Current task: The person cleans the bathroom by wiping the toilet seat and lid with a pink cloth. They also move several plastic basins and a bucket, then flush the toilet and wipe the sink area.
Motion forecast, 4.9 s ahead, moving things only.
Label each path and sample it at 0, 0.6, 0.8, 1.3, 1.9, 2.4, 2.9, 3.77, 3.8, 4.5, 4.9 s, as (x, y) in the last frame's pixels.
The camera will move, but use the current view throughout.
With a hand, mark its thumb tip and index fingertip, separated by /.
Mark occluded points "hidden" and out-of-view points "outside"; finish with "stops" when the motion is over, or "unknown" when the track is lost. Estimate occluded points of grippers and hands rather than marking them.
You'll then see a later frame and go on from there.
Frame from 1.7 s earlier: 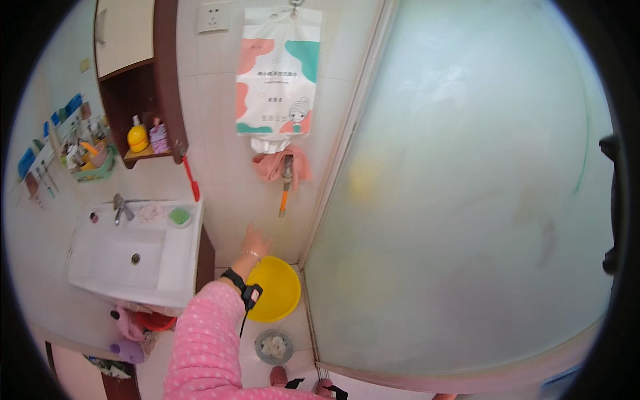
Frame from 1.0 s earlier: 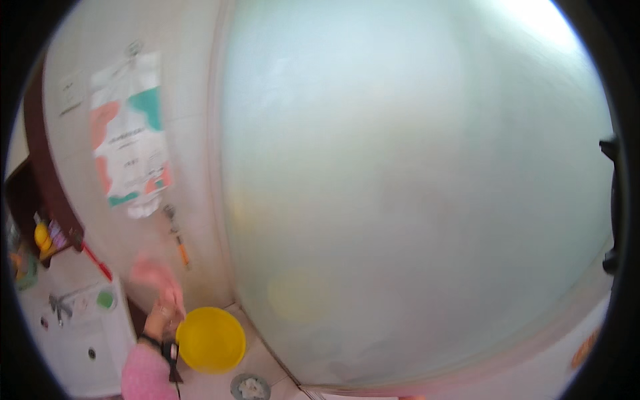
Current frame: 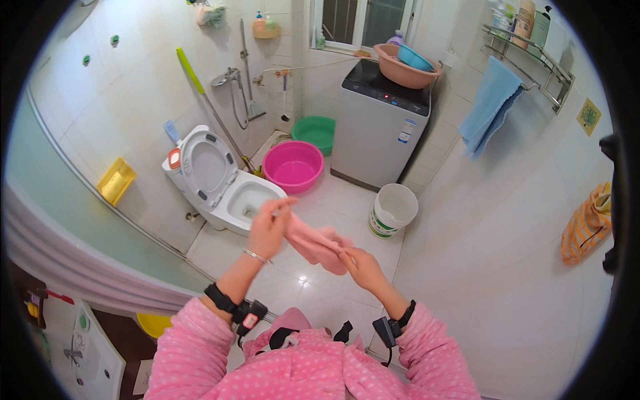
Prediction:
pink cloth: (318, 244) (290, 177) (274, 166) (241, 146) (242, 107) (249, 106) (271, 96) (307, 81) (307, 79) (201, 178) (113, 187)
left hand: (285, 209)/(292, 201) (283, 166)/(297, 174) (267, 155)/(282, 158) (242, 146)/(248, 147) (240, 125)/(241, 125) (245, 111)/(252, 113) (262, 99)/(271, 104) (299, 86)/(300, 91) (301, 86)/(301, 90) (190, 192)/(193, 188) (116, 184)/(114, 185)
right hand: (344, 256)/(342, 254) (321, 153)/(326, 147) (289, 178)/(292, 171) (250, 164)/(245, 163) (245, 119)/(238, 114) (293, 30)/(277, 24) (344, 83)/(350, 78) (400, 122)/(401, 115) (400, 122)/(402, 115) (355, 147)/(355, 149) (312, 163)/(313, 164)

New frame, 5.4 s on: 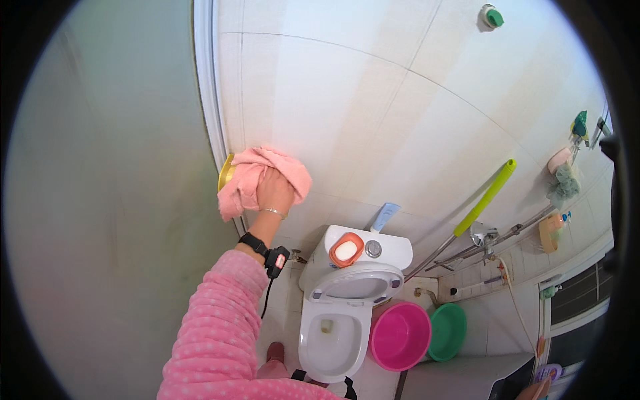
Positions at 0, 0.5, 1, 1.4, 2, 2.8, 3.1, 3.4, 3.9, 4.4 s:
pink cloth: (262, 178) (291, 222) (267, 219) (293, 172) (256, 270) (388, 353) (397, 392) outside outside outside
light blue tube: (384, 217) (384, 217) (384, 217) (384, 217) (384, 217) (384, 217) (384, 217) (384, 217) (384, 210) (310, 271)
left hand: (288, 179)/(285, 168) (289, 209)/(291, 209) (278, 216)/(277, 215) (309, 183)/(311, 174) (251, 255)/(249, 250) (376, 341)/(383, 336) (323, 266)/(317, 265) (352, 230)/(345, 213) (383, 209)/(378, 202) (319, 250)/(320, 265)
right hand: outside outside outside outside outside (386, 360)/(397, 347) outside/(408, 394) outside outside outside

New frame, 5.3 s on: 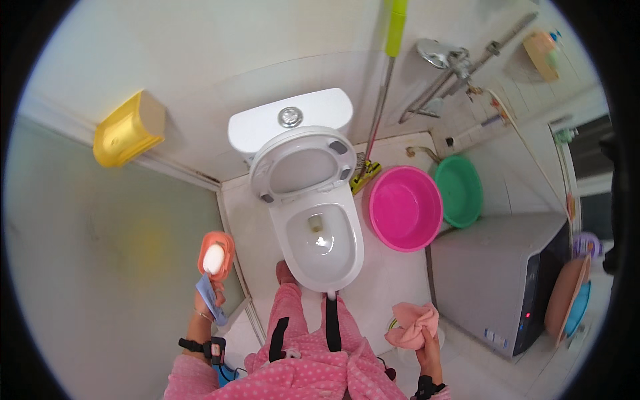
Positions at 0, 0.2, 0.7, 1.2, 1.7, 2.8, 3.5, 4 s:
pink cloth: (413, 325) (425, 305) (362, 304) outside (141, 349) (78, 284) (87, 307) (87, 307)
light blue tube: (211, 299) (232, 345) outside outside outside (54, 266) (56, 246) (52, 234)
orange soap dish with white soap: (215, 257) (227, 306) outside outside outside (44, 253) (46, 237) (45, 235)
left hand: (204, 273)/(214, 276) (222, 322)/(233, 323) outside outside outside (48, 261)/(51, 257) (49, 244)/(53, 240) (46, 231)/(48, 228)
right hand: (425, 327)/(426, 318) (437, 303)/(435, 294) (366, 295)/(358, 285) outside (131, 339)/(131, 333) (68, 281)/(76, 270) (79, 309)/(85, 297) (77, 305)/(87, 294)

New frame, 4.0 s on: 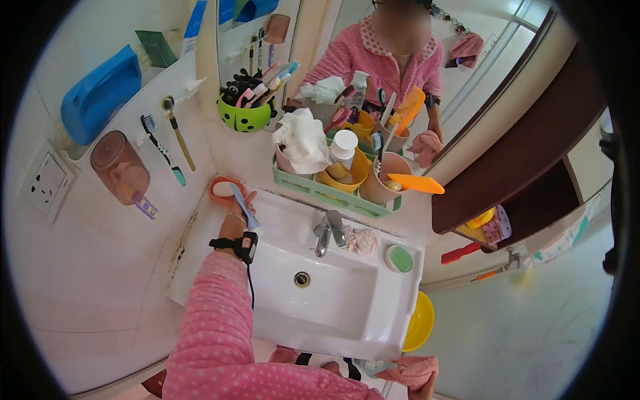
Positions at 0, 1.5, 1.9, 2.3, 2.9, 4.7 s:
pink cloth: (413, 374) (407, 388) outside outside outside (503, 395)
light blue tube: (245, 206) (348, 148) (355, 147) (355, 147) hidden hidden
left hand: (234, 189)/(245, 191) (341, 124)/(337, 114) (363, 176)/(372, 142) (389, 387)/(396, 378) outside (506, 386)/(503, 385)
right hand: (436, 372)/(426, 362) (428, 392)/(419, 381) outside outside outside outside

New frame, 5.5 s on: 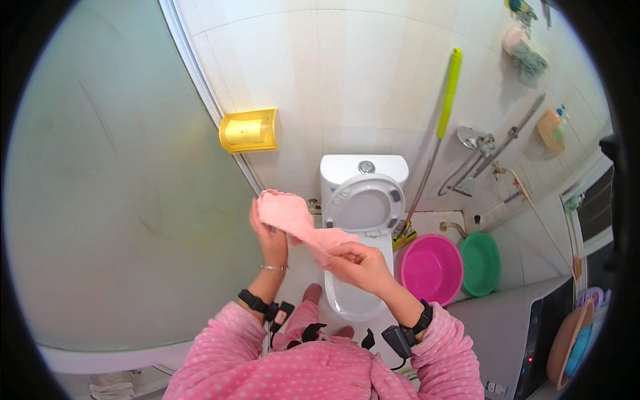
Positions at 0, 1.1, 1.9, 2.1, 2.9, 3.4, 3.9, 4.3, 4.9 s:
pink cloth: (300, 224) (267, 169) (224, 151) (251, 124) (272, 163) (259, 164) (290, 128) (262, 168) (243, 147)
left hand: (288, 219)/(278, 206) (258, 159)/(265, 154) (249, 154)/(246, 147) (272, 126)/(269, 113) (278, 150)/(275, 146) (275, 152)/(270, 150) (283, 138)/(282, 128) (264, 167)/(261, 159) (253, 164)/(245, 162)
right hand: (337, 262)/(335, 256) (300, 200)/(297, 197) (395, 255)/(392, 255) (390, 256)/(387, 256) (394, 282)/(392, 283) (402, 302)/(398, 303) (401, 304)/(396, 304) (395, 307)/(391, 307) (395, 305)/(392, 305)

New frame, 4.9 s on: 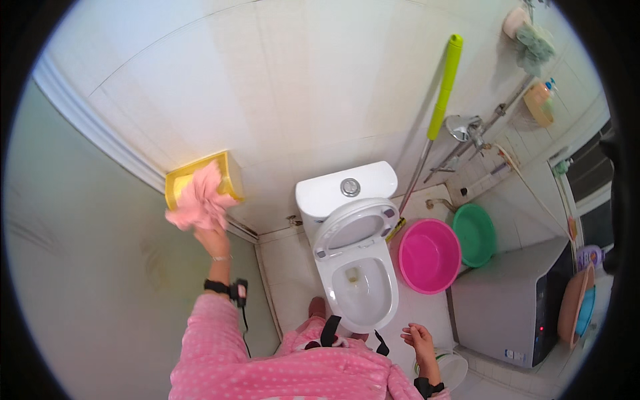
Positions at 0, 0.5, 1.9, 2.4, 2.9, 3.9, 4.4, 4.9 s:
pink cloth: (201, 200) (318, 189) (324, 186) (382, 246) (397, 293) (334, 272) (320, 249) (370, 243)
white toilet lid and seat: (356, 228) (356, 228) (356, 228) (368, 256) (367, 277) (364, 286) (363, 288) (369, 294)
left hand: (219, 218)/(209, 216) (320, 206)/(316, 193) (323, 210)/(329, 203) (362, 249)/(367, 240) (390, 319)/(398, 307) (334, 288)/(333, 280) (320, 258)/(316, 255) (377, 249)/(379, 245)
right hand: (414, 328)/(409, 326) (415, 356)/(411, 355) (404, 361)/(400, 360) (394, 289)/(383, 285) (395, 316)/(382, 312) (398, 323)/(387, 320) stops

